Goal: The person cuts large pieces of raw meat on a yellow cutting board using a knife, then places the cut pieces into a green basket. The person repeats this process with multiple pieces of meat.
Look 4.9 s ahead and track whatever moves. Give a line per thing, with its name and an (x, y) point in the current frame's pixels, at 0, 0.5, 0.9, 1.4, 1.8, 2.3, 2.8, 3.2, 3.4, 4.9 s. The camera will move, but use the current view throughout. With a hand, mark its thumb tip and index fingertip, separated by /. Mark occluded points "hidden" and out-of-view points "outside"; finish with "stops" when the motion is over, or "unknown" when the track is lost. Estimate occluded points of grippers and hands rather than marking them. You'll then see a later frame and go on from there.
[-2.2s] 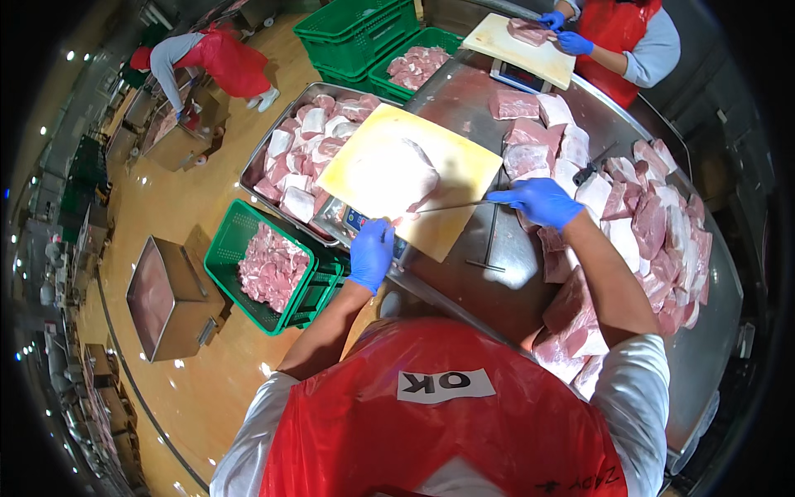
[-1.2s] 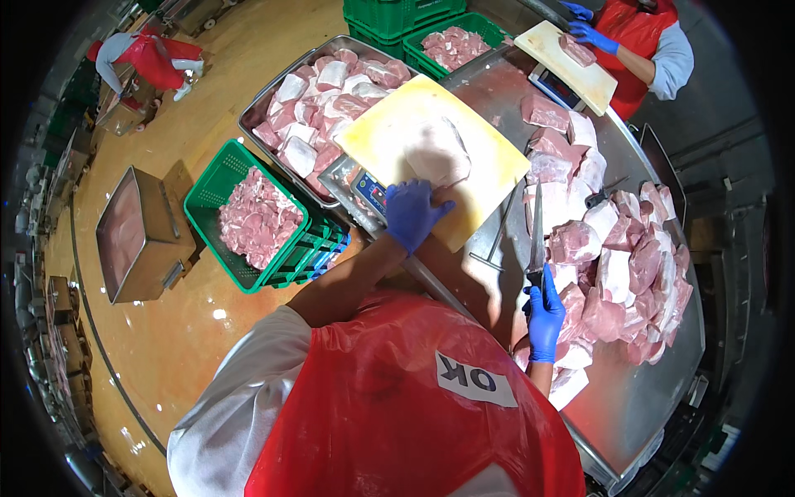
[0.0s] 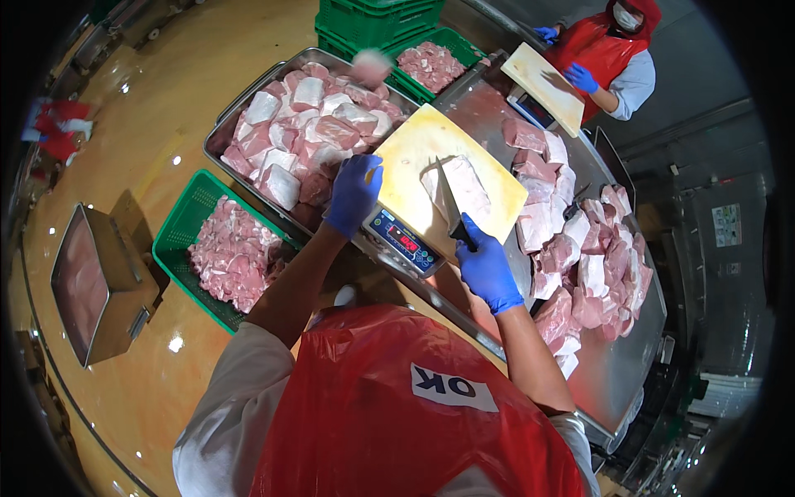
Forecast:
long knife with black handle: (452, 209) (439, 205) (426, 197) (423, 181) (434, 223) (436, 202) (444, 221) (440, 206) (435, 199) (528, 272)
large fat-capped piece of pork: (460, 189) (460, 199) (458, 203) (456, 198) (460, 201) (464, 202) (467, 207) (467, 201) (465, 198) (460, 194)
left hand: (379, 169)/(379, 164) (456, 177)/(461, 175) (455, 181)/(459, 178) (454, 176)/(454, 173) (456, 179)/(458, 176) (456, 178)/(461, 177) (465, 178)/(465, 178) (463, 176)/(461, 176) (461, 175)/(459, 176) (353, 205)/(347, 199)
right hand: (459, 243)/(464, 215) (438, 239)/(443, 217) (413, 229)/(433, 202) (405, 219)/(424, 193) (438, 287)/(446, 245) (442, 237)/(442, 202) (458, 275)/(456, 235) (452, 251)/(449, 213) (443, 237)/(442, 200) (524, 321)/(532, 301)

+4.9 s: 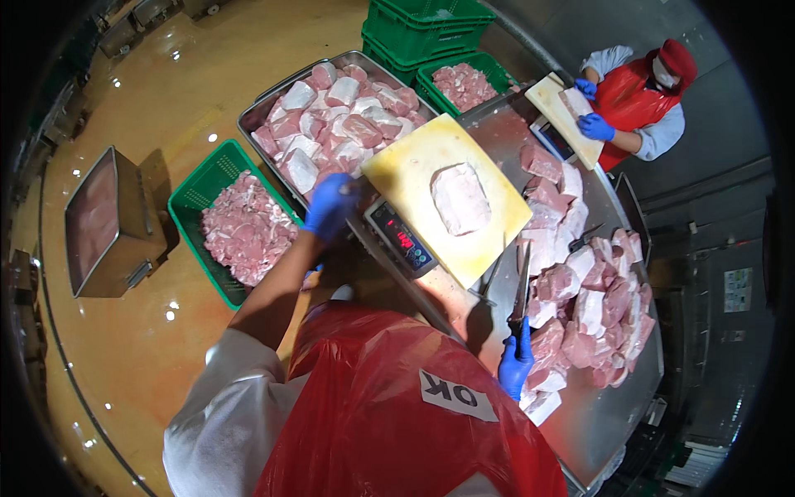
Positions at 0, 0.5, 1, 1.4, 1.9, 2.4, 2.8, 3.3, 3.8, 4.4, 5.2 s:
long knife with black handle: (522, 292) (519, 285) (511, 297) (495, 243) (466, 272) (503, 273) (484, 232) (484, 217) (486, 224) (485, 259) (474, 188)
large fat-capped piece of pork: (460, 199) (460, 199) (460, 199) (460, 196) (459, 194) (488, 219) (480, 220) (471, 218) (461, 219) (459, 205) (442, 203)
left hand: (358, 194)/(353, 188) (268, 226)/(262, 229) (385, 164)/(381, 154) (420, 168)/(418, 167) (451, 156)/(448, 154) (470, 188)/(476, 183) (460, 207)/(468, 198) (458, 208)/(466, 196) (455, 210)/(464, 200) (449, 219)/(463, 178) (455, 205)/(464, 190)
right hand: (510, 342)/(521, 322) (507, 334)/(521, 314) (497, 343)/(511, 323) (498, 287)/(504, 265) (471, 319)/(477, 294) (497, 320)/(510, 299) (477, 292)/(490, 260) (477, 273)/(484, 246) (480, 272)/(484, 254) (484, 311)/(492, 280) (460, 244)/(473, 214)

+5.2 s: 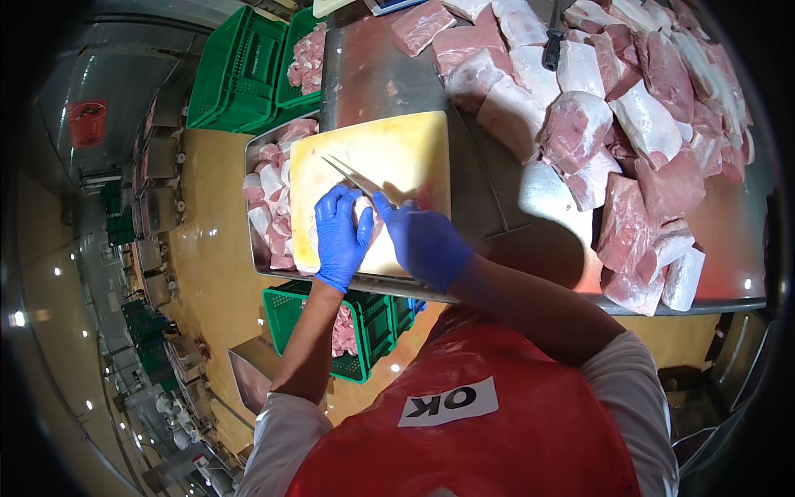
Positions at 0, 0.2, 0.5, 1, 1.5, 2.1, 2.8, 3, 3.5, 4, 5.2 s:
long knife with black handle: (358, 184) (391, 209) (413, 226) (406, 225) (387, 212) (404, 221) (485, 273) (522, 264) (524, 239) (488, 224) (378, 249)
small oval meat slice: hidden hidden hidden (381, 182) (381, 182) (381, 182) (381, 182) (381, 182) (409, 224) hidden hidden
left hand: (368, 211)/(357, 192) (370, 212)/(357, 193) (370, 210)/(357, 192) (367, 209)/(355, 193) (371, 209)/(356, 193) (362, 205)/(350, 193) (395, 174)/(385, 174) (422, 182)/(409, 176) (411, 240)/(414, 227) (293, 326)/(291, 325) (313, 224)/(311, 212)
right hand: (406, 239)/(387, 200) (433, 262)/(416, 221) (455, 285)/(442, 244) (456, 279)/(436, 236) (435, 265)/(413, 229) (445, 275)/(433, 245) (528, 307)/(515, 270) (563, 312)/(552, 274) (565, 295)/(555, 256) (545, 272)/(524, 234) (442, 257)/(404, 244)

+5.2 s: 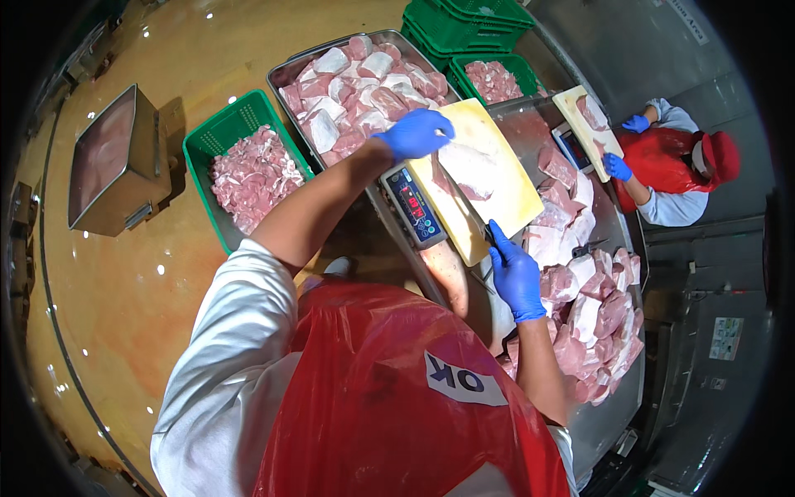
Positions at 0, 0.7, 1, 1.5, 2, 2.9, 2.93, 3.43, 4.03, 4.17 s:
long knife with black handle: (467, 205) (503, 194) (508, 194) (497, 240) (520, 234) (466, 145) (468, 145) (476, 147) (496, 164) (468, 147)
large fat-capped piece of pork: (466, 171) (461, 170) (463, 171) (466, 179) (485, 177) (488, 177) stops
left hand: (447, 140)/(449, 134) (439, 167)/(429, 157) (448, 154)/(436, 142) (458, 146)/(460, 144) (469, 174)/(475, 164) (467, 187)/(474, 170) stops
right hand: (494, 253)/(492, 225) (516, 235)/(520, 219) (521, 231)/(525, 216) (503, 282)/(508, 264) (529, 271)/(536, 249) (492, 179)/(487, 160) (497, 181)/(493, 163) (502, 174)/(493, 163) (518, 183)/(507, 175) (494, 172)/(485, 165)

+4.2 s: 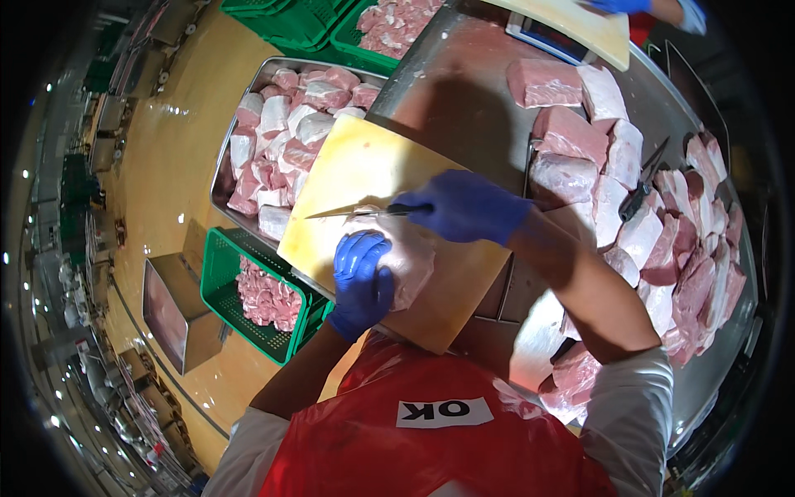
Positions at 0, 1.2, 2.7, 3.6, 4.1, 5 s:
long knife with black handle: (366, 211) (517, 283) (430, 238) (441, 241) (466, 281) (414, 247)
large fat-capped piece of pork: (400, 258) (395, 265) (396, 269) (396, 267) (407, 271) (407, 277)
left hand: (387, 269)/(390, 245) (380, 259)/(379, 247) (373, 242)/(379, 226) (363, 253)/(373, 238) (394, 261)/(403, 244) (391, 268)/(399, 251)
right hand: (423, 217)/(412, 206) (569, 319)/(562, 294) (477, 262)/(469, 240) (490, 274)/(479, 256) (503, 324)/(499, 292) (457, 298)/(448, 268)

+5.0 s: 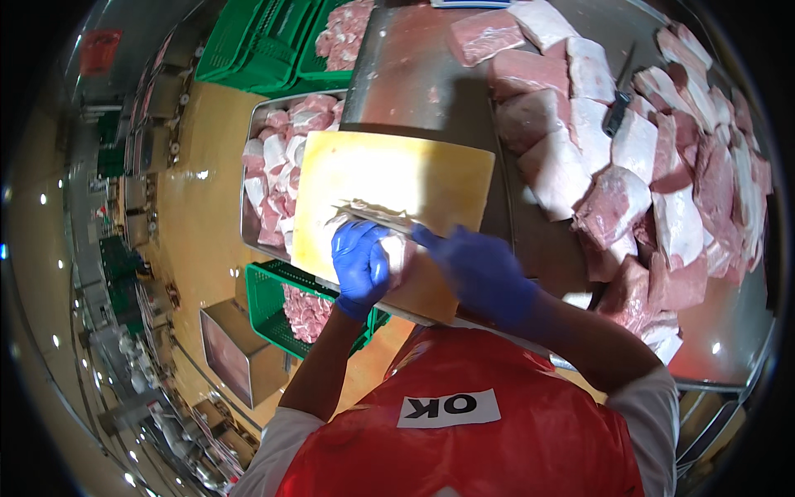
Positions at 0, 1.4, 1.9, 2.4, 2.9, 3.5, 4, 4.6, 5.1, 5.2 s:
long knife with black handle: (389, 222) (377, 216) (405, 231) (436, 235) (484, 264) (531, 216) (489, 259) (449, 251) (423, 238) (454, 258)
thin strip of fat trimming: (376, 207) (376, 207) (376, 207) (376, 207) (376, 207) (397, 217) hidden hidden hidden hidden
left hand: (379, 248)/(383, 232) (380, 249)/(386, 238) (379, 248)/(385, 237) (379, 251)/(383, 241) (378, 252)/(381, 243) (401, 199)/(386, 193) (273, 296)/(272, 302) (361, 253)/(360, 238) (386, 249)/(387, 236) (385, 249)/(387, 238)
right hand: (445, 260)/(428, 234) (435, 248)/(422, 226) (462, 270)/(446, 238) (490, 275)/(474, 239) (539, 309)/(530, 274) (561, 280)/(562, 251) (532, 310)/(533, 281) (500, 288)/(493, 262) (483, 279)/(469, 250) (506, 301)/(495, 269)

